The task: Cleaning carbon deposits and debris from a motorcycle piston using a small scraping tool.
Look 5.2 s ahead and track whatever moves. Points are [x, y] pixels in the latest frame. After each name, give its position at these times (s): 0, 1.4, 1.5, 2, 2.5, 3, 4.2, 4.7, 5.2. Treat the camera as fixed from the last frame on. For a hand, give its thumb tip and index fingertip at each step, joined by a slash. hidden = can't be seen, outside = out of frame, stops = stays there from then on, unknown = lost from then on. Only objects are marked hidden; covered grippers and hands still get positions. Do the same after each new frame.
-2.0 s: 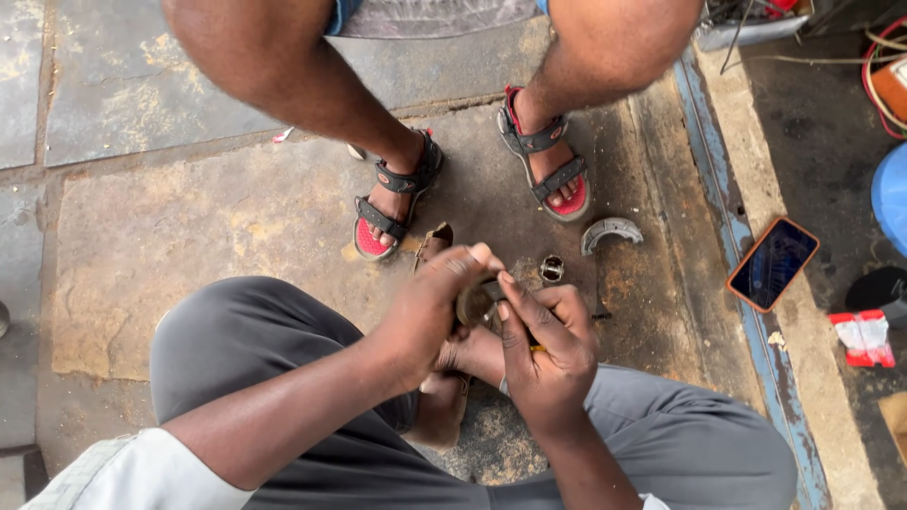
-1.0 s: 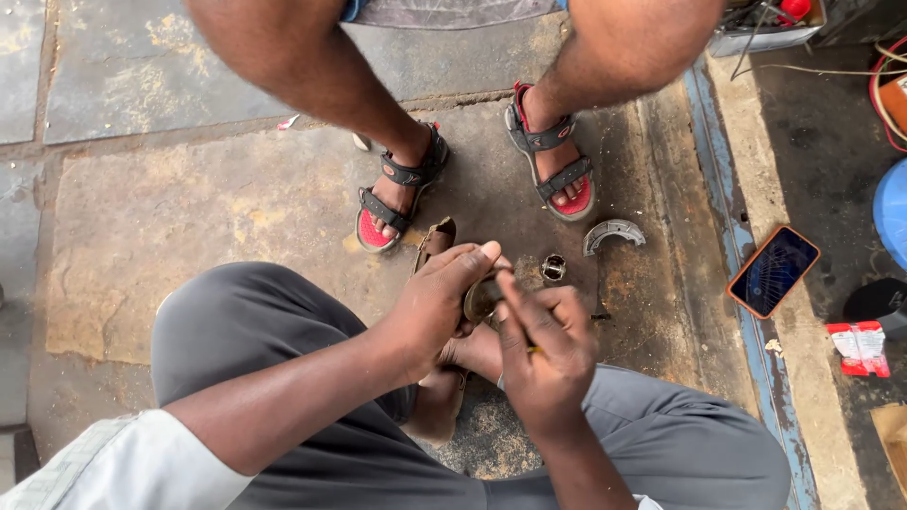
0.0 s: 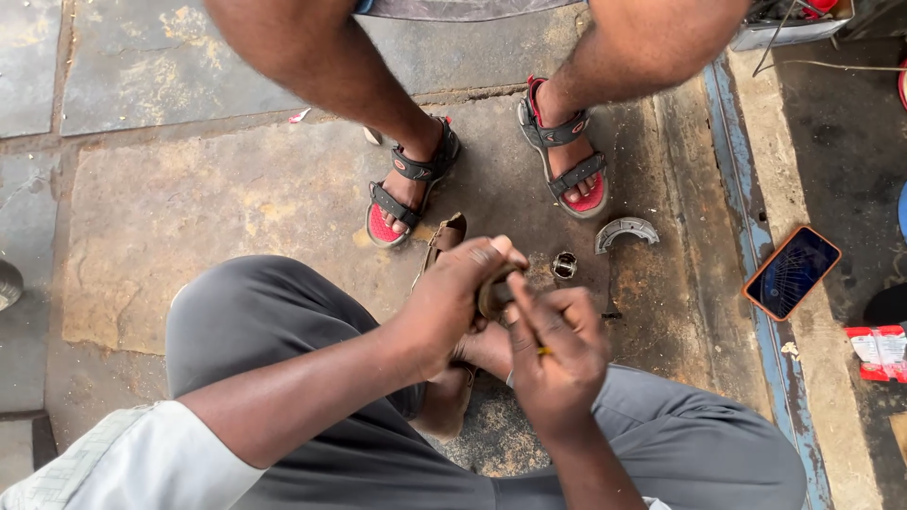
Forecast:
carbon-stained metal piston: [496, 292] [494, 283] [494, 282] [482, 266] [446, 271] [496, 156] [531, 148] [506, 129] [499, 147]
yellow utility knife: [541, 347] [544, 344] [544, 344] [538, 329] [534, 350] [511, 350] [489, 354] [488, 353] [457, 364]
left hand: [496, 241]/[518, 264] [493, 234]/[514, 256] [493, 233]/[514, 255] [501, 255]/[510, 241] [490, 330]/[525, 241] [517, 164]/[532, 131] [516, 160]/[550, 107] [530, 178]/[531, 124] [487, 89]/[519, 164]
right hand: [510, 310]/[515, 283] [509, 310]/[517, 277] [507, 311]/[515, 278] [507, 306]/[521, 270] [553, 279]/[550, 271] [506, 290]/[503, 283] [472, 304]/[467, 293] [471, 304]/[463, 295] [443, 313]/[438, 303]

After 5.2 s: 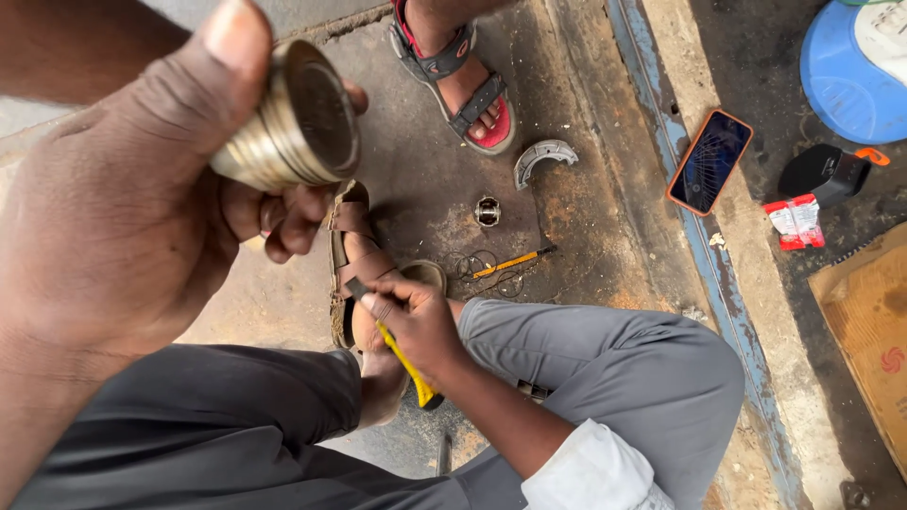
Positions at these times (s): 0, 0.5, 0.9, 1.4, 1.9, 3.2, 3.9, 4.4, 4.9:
carbon-stained metal piston: [291, 119] [262, 108] [280, 117] [308, 137] [354, 249] [377, 257] [370, 252] stops
yellow utility knife: [398, 350] [374, 377] [374, 378] [398, 375] [487, 314] [486, 315] [481, 311] [476, 311] [474, 312]
left hand: [215, 35]/[339, 132] [171, 19]/[274, 150] [209, 70]/[278, 111] [294, 161]/[310, 67] [342, 291]/[379, 203] [370, 321]/[384, 204] [332, 324]/[372, 203] [345, 318]/[364, 198] [365, 311]/[375, 201]
right hand: [367, 302]/[360, 291] [335, 342]/[331, 333] [337, 345]/[331, 336] [365, 333]/[357, 327] [498, 263]/[511, 220] [437, 278]/[445, 249] [430, 276]/[440, 238] [423, 273]/[431, 241] [423, 277]/[433, 241]

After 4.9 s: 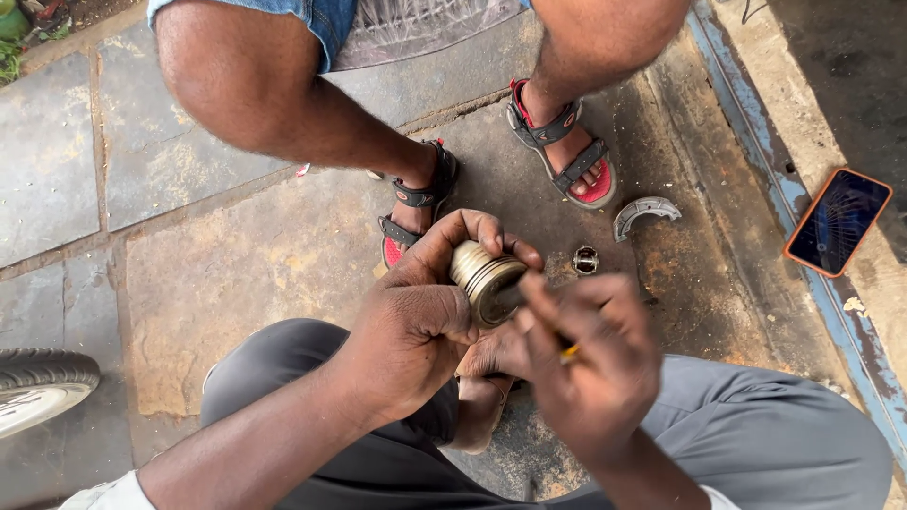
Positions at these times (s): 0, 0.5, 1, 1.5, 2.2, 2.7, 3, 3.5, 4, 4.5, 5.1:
carbon-stained metal piston: [488, 282] [486, 278] [483, 260] [492, 270] [501, 259] [512, 262] [488, 238] [495, 247] [497, 247] [508, 271] [497, 294]
yellow utility knife: [568, 348] [569, 345] [589, 318] [593, 308] [564, 328] [568, 322] [576, 306] [579, 339] [581, 339] [581, 321] [571, 326]
left hand: [476, 332]/[492, 243] [476, 329]/[493, 237] [491, 308]/[496, 224] [488, 321]/[512, 239] [524, 302]/[526, 225] [518, 295]/[529, 221] [468, 243]/[494, 172] [473, 251]/[517, 203] [474, 251]/[513, 201] [500, 281]/[532, 235] [483, 227]/[523, 273]
right hand: [523, 312]/[536, 281] [517, 312]/[533, 278] [543, 281]/[552, 249] [551, 278]/[562, 246] [551, 275]/[557, 237] [559, 273]/[567, 237] [541, 286]/[548, 253] [531, 306]/[538, 285] [532, 304]/[539, 269] [548, 300]/[557, 260] [544, 292]/[545, 256]

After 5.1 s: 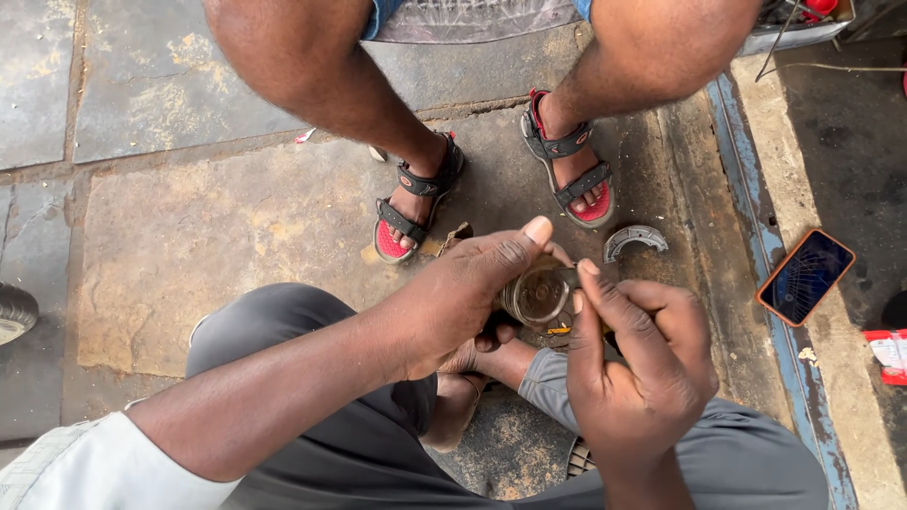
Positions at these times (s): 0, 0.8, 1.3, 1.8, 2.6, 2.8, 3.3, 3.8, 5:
carbon-stained metal piston: [536, 293] [534, 295] [536, 287] [505, 280] [499, 272] [501, 277] [511, 280] [516, 272] [518, 272]
yellow utility knife: [607, 334] [583, 355] hidden hidden [605, 354] [604, 359] [586, 350] [565, 345] [577, 339]
left hand: [537, 226]/[561, 277] [540, 221]/[571, 280] [536, 215]/[568, 272] [511, 218]/[539, 261] [494, 216]/[527, 255] [498, 222]/[532, 253] [507, 226]/[538, 256] [512, 221]/[543, 247] [510, 224]/[541, 238]
right hand: [581, 298]/[594, 265] [548, 318]/[561, 301] [577, 314]/[587, 291] [536, 309]/[556, 284] [531, 310]/[546, 278] [542, 305]/[554, 272] [550, 299]/[565, 271] [535, 305]/[550, 282] [550, 298]/[564, 270]

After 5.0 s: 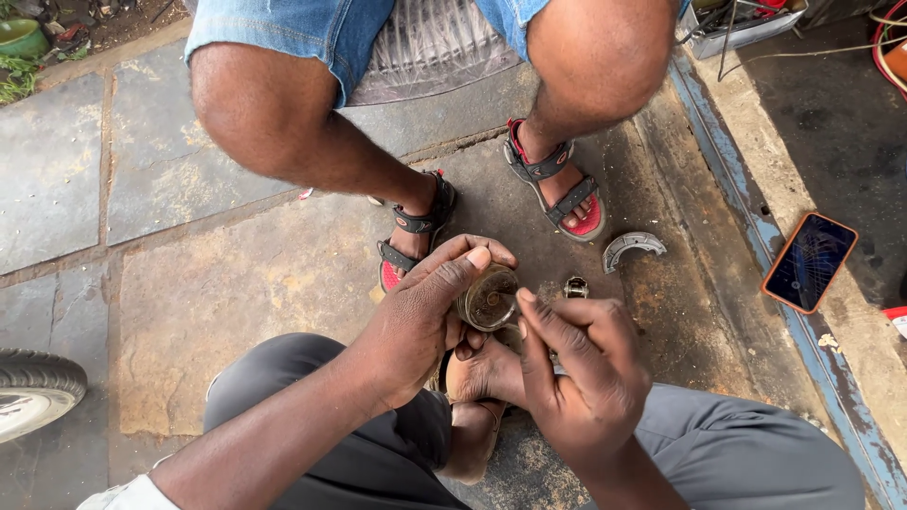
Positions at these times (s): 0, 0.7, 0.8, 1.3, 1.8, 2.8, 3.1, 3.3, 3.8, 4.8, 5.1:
yellow utility knife: [553, 354] [566, 349] [544, 359] [550, 356] [547, 359] [549, 360] [551, 359] [556, 358] [556, 359] [565, 363] [611, 344]
left hand: [475, 254]/[508, 262] [474, 259]/[504, 258] [477, 263]/[506, 257] [474, 260]/[502, 258] [481, 253]/[513, 273] [478, 249]/[513, 267] [480, 249]/[512, 268] [484, 248]/[515, 268] [483, 250]/[515, 270] [487, 251]/[518, 271] [477, 276]/[518, 268]
right hand: [525, 317]/[531, 290] [528, 317]/[533, 293] [513, 331]/[518, 304] [516, 326]/[520, 302] [513, 328]/[515, 306] [511, 324]/[512, 307] [514, 321]/[516, 305] [517, 318]/[519, 302] [517, 320]/[518, 303] [525, 318]/[523, 303] [571, 314]/[584, 285]

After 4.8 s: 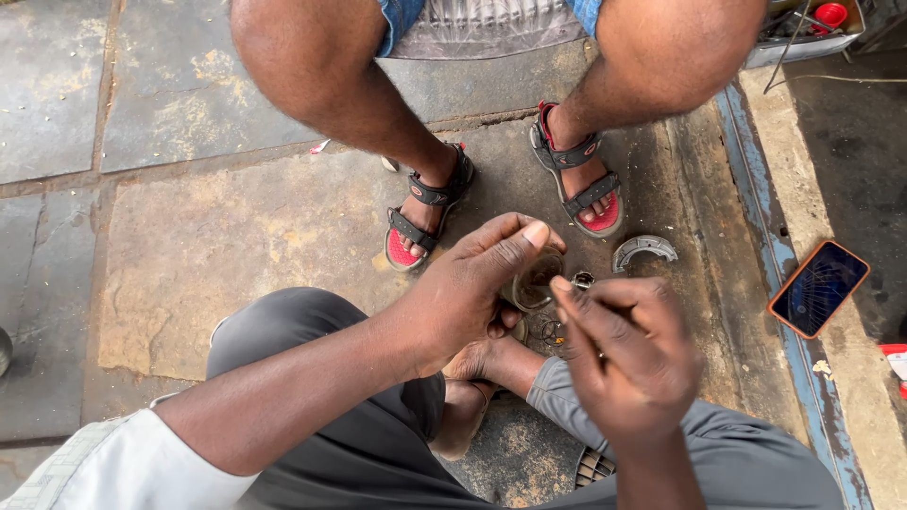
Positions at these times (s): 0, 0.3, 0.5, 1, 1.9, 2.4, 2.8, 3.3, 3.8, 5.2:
carbon-stained metal piston: [536, 279] [530, 288] [531, 291] [533, 292] [520, 273] [514, 265] [516, 270] [520, 276] [523, 277] [517, 268]
yellow utility knife: [599, 353] [654, 339] [623, 344] [609, 344] [588, 347] [582, 344] [569, 354] [579, 344] [569, 351] [581, 347]
left hand: [533, 229]/[559, 254] [521, 253]/[563, 251] [516, 265]/[562, 253] [520, 266]/[563, 257] [501, 243]/[541, 237] [495, 238]/[531, 228] [499, 241]/[535, 230] [506, 250]/[542, 239] [508, 250]/[545, 239] [516, 216]/[542, 230]
right hand: [560, 303]/[565, 287] [612, 305]/[633, 276] [589, 309]/[605, 280] [579, 309]/[589, 280] [560, 310]/[567, 282] [555, 310]/[562, 282] [549, 317]/[555, 291] [561, 309]/[570, 279] [547, 313]/[558, 284] [553, 311]/[561, 286]

